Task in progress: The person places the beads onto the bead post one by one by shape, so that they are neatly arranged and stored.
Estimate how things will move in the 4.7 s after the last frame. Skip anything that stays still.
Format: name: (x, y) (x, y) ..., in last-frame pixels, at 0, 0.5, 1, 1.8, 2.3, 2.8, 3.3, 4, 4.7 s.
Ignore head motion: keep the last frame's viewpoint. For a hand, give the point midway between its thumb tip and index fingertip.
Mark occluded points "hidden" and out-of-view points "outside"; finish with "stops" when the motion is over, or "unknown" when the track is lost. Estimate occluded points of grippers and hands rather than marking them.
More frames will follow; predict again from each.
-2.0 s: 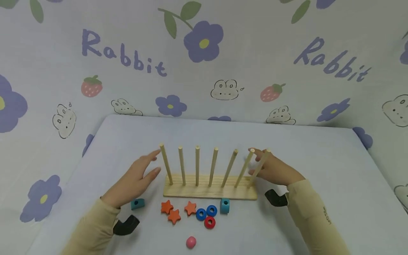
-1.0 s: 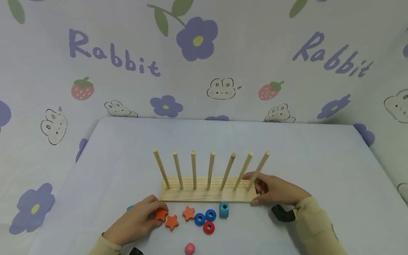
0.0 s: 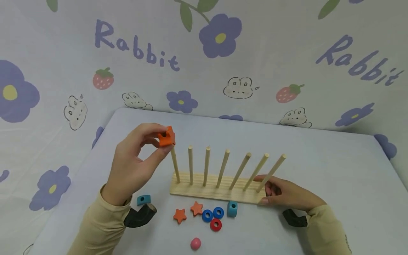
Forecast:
orange star bead: (167, 137) (172, 141) (173, 155) (178, 177) stops
orange star bead: (180, 215) (180, 215) (180, 215) (180, 215) (180, 215) (180, 215) (182, 214) (190, 195) (171, 151)
left hand: (175, 139) (182, 141) (183, 155) (186, 176) (185, 178) (188, 202) (190, 210) (196, 191) (178, 151)

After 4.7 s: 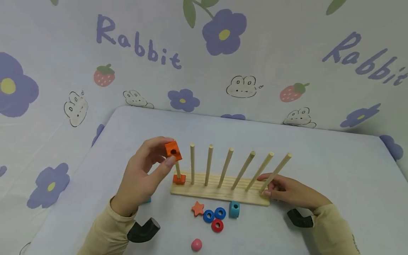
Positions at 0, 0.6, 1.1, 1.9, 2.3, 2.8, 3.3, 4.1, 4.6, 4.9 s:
orange star bead: (173, 150) (159, 144) (168, 137) (175, 149) (177, 160) (179, 174) stops
left hand: (180, 149) (169, 142) (177, 134) (182, 149) (184, 159) (186, 172) (186, 175) (206, 198) (207, 207) (205, 207)

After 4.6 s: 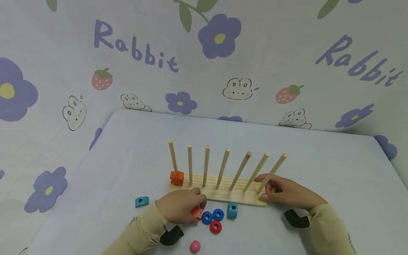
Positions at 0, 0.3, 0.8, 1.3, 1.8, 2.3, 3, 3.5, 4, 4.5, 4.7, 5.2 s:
orange star bead: (197, 212) (197, 212) (193, 205) (165, 152) (161, 136) (163, 141) (171, 151) (174, 167) (176, 173) stops
left hand: (205, 208) (203, 209) (200, 202) (178, 154) (168, 137) (174, 141) (184, 149) (184, 163) (185, 170) (181, 166) (177, 169) (211, 207)

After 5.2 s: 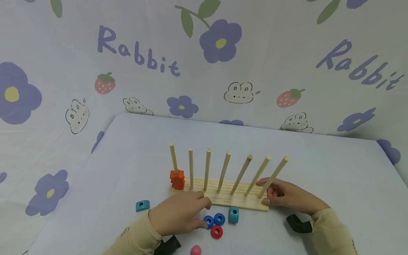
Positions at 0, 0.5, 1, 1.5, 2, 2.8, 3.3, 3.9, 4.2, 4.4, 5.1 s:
red ring bead: (217, 232) (217, 232) (217, 232) (218, 232) (215, 218) (202, 170) (189, 146) (191, 152) (191, 162) (192, 169) (192, 181)
left hand: (212, 210) (218, 229) (218, 227) (217, 224) (216, 211) (209, 169) (197, 147) (199, 152) (199, 160) (199, 167) (199, 179)

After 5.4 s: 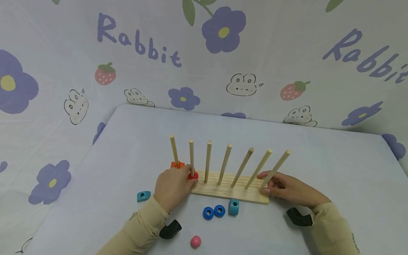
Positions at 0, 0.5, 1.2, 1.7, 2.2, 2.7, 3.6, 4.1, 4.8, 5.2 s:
blue ring bead: (208, 212) (208, 212) (208, 212) (210, 215) (204, 205) (195, 181) (190, 141) (193, 152) (194, 176) (193, 177)
left hand: (199, 174) (199, 174) (211, 189) (216, 212) (211, 202) (203, 179) (198, 143) (199, 156) (200, 171) (199, 174)

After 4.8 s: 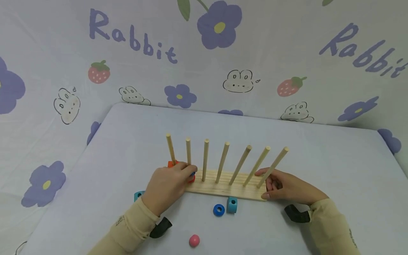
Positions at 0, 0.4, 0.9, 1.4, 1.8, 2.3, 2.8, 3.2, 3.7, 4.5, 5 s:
blue ring bead: (219, 210) (219, 210) (219, 210) (221, 212) (219, 213) (206, 185) (185, 137) (187, 134) (190, 150) (191, 163) (192, 169)
left hand: (198, 170) (196, 173) (205, 179) (228, 204) (223, 206) (213, 183) (194, 140) (194, 139) (200, 147) (198, 171) (198, 173)

